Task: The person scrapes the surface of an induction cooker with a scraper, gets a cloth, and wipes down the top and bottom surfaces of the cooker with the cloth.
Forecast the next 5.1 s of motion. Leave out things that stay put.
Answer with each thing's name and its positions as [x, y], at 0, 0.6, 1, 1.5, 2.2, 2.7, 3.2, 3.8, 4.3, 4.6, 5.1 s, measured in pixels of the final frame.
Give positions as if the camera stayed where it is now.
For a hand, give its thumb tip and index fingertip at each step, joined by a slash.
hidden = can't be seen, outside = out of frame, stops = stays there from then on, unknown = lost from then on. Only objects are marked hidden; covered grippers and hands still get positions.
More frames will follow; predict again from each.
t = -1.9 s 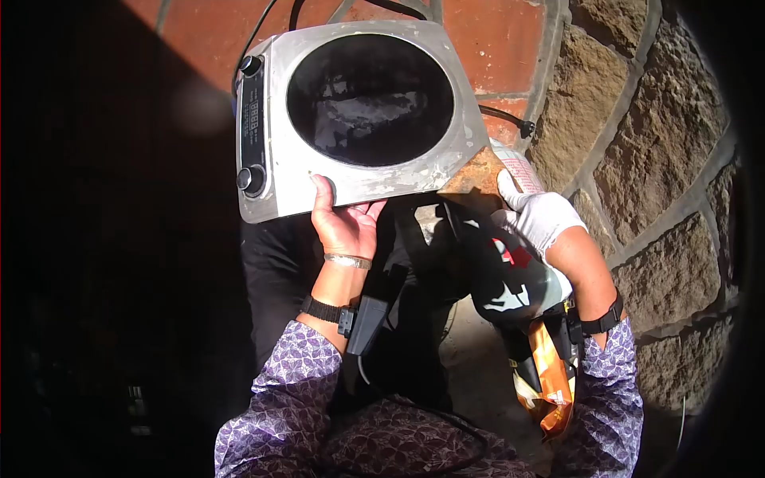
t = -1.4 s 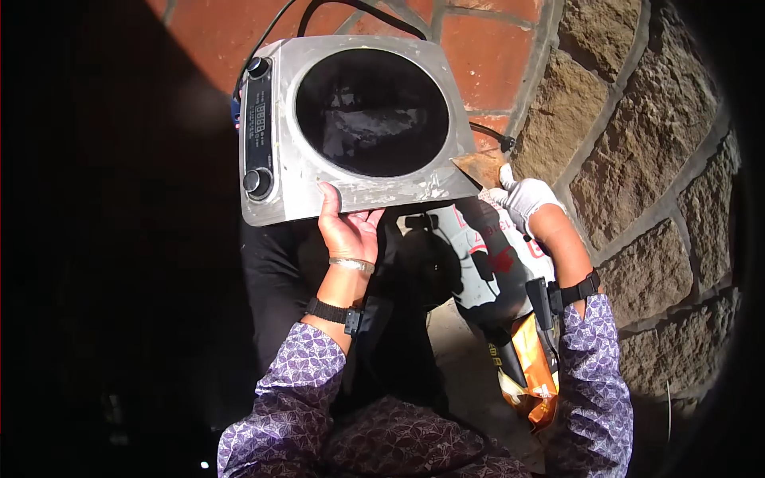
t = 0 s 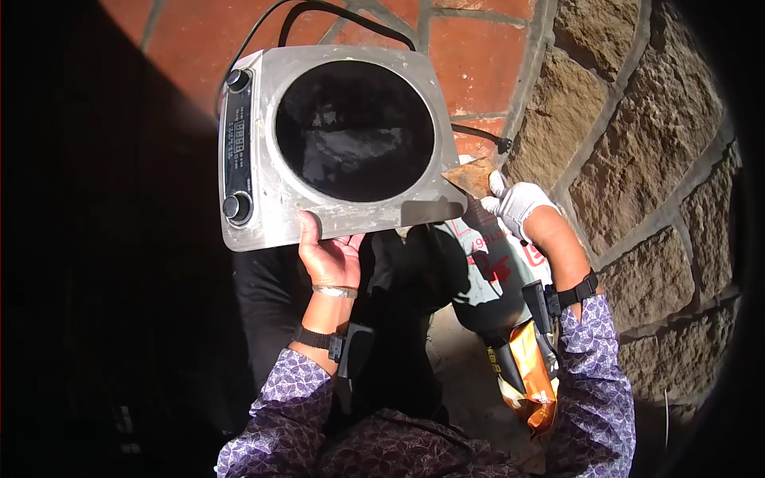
rusty metal scraper: [475, 178] [481, 175] [476, 158] [474, 141] [445, 74] [428, 69] [425, 65] [429, 64] [407, 62] [394, 60] [384, 56]
right hand: [483, 199]/[493, 171] [495, 194]/[503, 170] [494, 178]/[494, 149] [491, 164]/[492, 137] [450, 86]/[462, 86] [436, 82]/[449, 82] [432, 75]/[446, 79] [432, 75]/[449, 75] [414, 68]/[430, 70] [402, 72]/[418, 72] [390, 66]/[410, 75]

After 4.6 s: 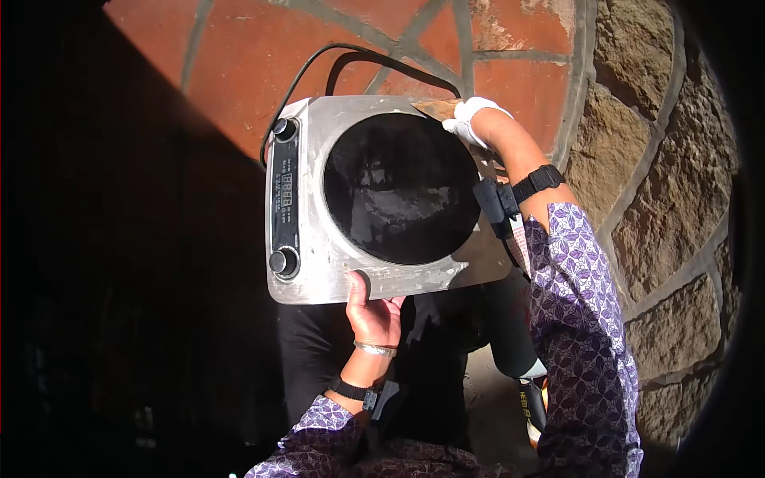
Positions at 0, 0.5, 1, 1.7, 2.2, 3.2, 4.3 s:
rusty metal scraper: [440, 110] [430, 106] [430, 109] [416, 104] [400, 99] [426, 99] [491, 241]
left hand: [348, 270]/[370, 253] [348, 269]/[369, 253] [348, 268]/[372, 253] [350, 266]/[373, 254] [351, 265]/[375, 251] [352, 265]/[378, 250] [365, 262]/[382, 248]
right hand: [448, 123]/[464, 122] [436, 118]/[457, 126] [442, 120]/[453, 111] [425, 114]/[444, 108] [402, 115]/[421, 109] [433, 112]/[446, 99] [534, 253]/[509, 222]

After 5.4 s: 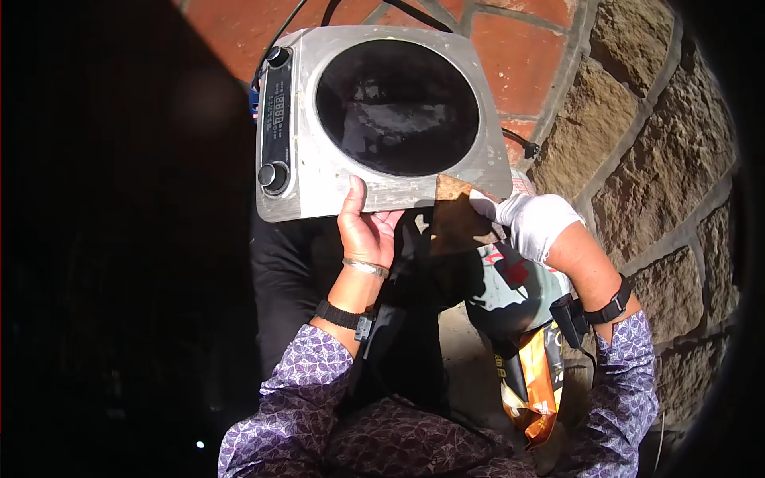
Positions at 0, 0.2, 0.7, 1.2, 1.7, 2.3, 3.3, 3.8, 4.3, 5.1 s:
silver induction cooker with black glass plate: [381, 121] [380, 122] [381, 123] [378, 122] [378, 121] [379, 120] [374, 119] [369, 120] stops
rusty metal scraper: [464, 216] [485, 218] [470, 225] [475, 222] [460, 226] [438, 230] [429, 225] [439, 221] [388, 214] [397, 203]
left hand: [351, 174]/[370, 166] [350, 174]/[370, 167] [349, 174]/[370, 166] [348, 175]/[371, 168] [349, 174]/[372, 164] [349, 174]/[373, 165] [335, 177]/[369, 161] [328, 184]/[373, 168] [326, 182]/[392, 176] [319, 186]/[383, 172]
right hand: [511, 219]/[476, 196] [532, 214]/[497, 196] [521, 220]/[479, 193] [519, 220]/[484, 197] [511, 219]/[469, 200] [485, 219]/[456, 193] [483, 216]/[450, 201] [504, 218]/[456, 197] [458, 200]/[402, 182] [458, 192]/[415, 183]

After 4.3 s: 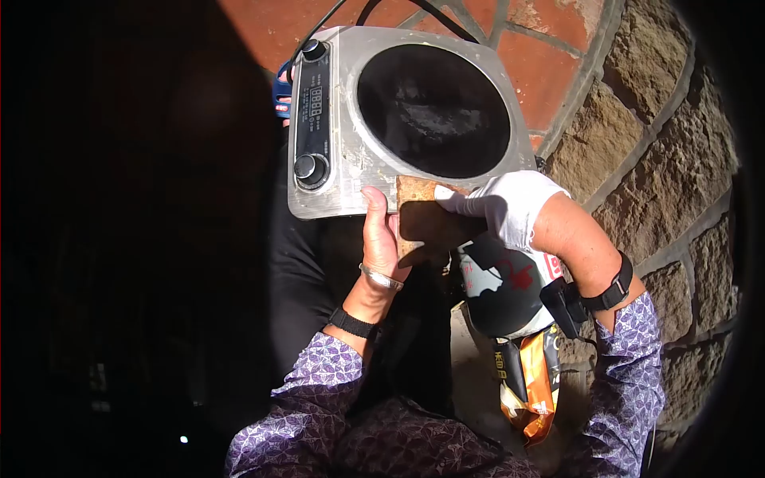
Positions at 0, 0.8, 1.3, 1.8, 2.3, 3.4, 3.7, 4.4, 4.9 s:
silver induction cooker with black glass plate: [412, 122] [408, 121] [409, 120] [412, 121] [415, 124] [417, 117] [421, 119] [422, 123] [435, 126]
rusty metal scraper: [430, 219] [440, 209] [424, 227] [431, 222] [459, 224] [471, 243] [475, 244] [468, 247] [508, 228]
left hand: [369, 183]/[432, 182] [358, 186]/[418, 177] [358, 188]/[427, 182] [351, 189]/[417, 178] [352, 190]/[409, 174] [379, 169]/[392, 162] stops
right hand: [497, 210]/[447, 189] [500, 203]/[457, 191] [476, 221]/[440, 202] [494, 226]/[453, 201] [518, 231]/[478, 201] [518, 232]/[508, 210] [515, 229]/[508, 189] [510, 249]/[499, 233] [540, 244]/[526, 215]

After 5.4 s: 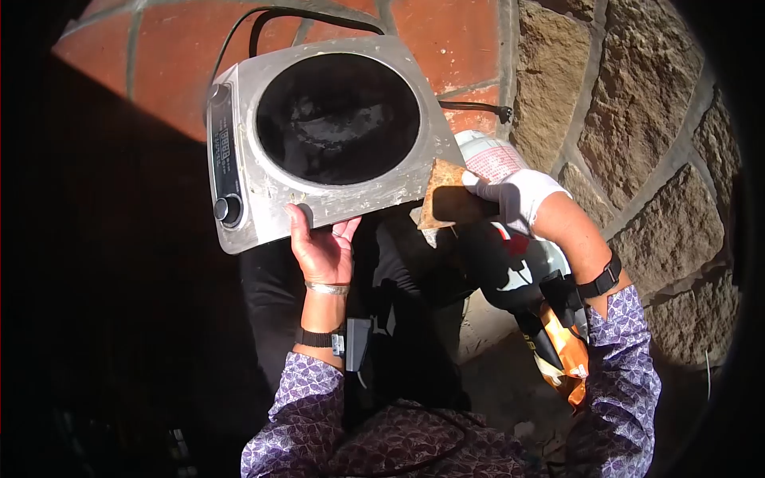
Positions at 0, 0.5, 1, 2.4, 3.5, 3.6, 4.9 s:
rusty metal scraper: [452, 198] [417, 211] [421, 207] [422, 212] [416, 240] [430, 215] [446, 193]
right hand: [478, 200]/[475, 192] [453, 204]/[463, 206] [452, 208]/[432, 203] [460, 208]/[429, 185] [444, 206]/[438, 184] [450, 204]/[443, 185] [485, 189]/[462, 145]

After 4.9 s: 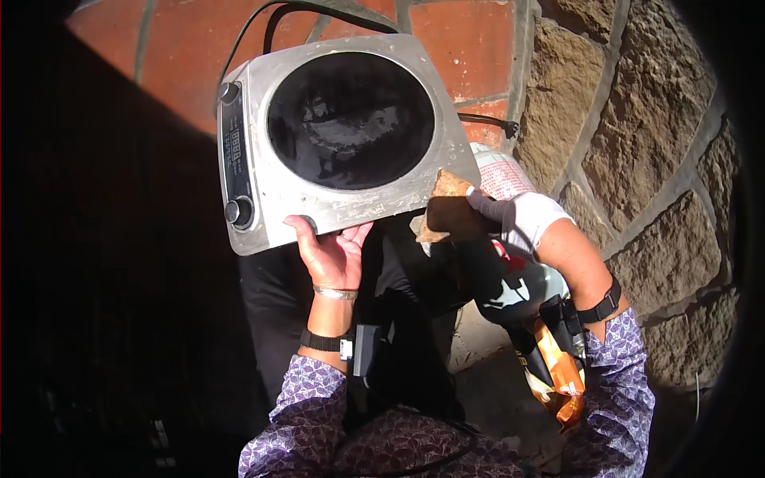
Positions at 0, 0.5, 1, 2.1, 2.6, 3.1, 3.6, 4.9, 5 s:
rusty metal scraper: [453, 209] [461, 180] [479, 172] [485, 134] [481, 135] [478, 127] [440, 64] [457, 68] [457, 68]
right hand: [492, 208]/[472, 163] [494, 188]/[472, 156] [516, 190]/[497, 159] [502, 159]/[512, 136] [495, 152]/[504, 133] [491, 145]/[500, 128] [447, 79]/[459, 78] [464, 79]/[477, 79] [461, 77]/[475, 80]

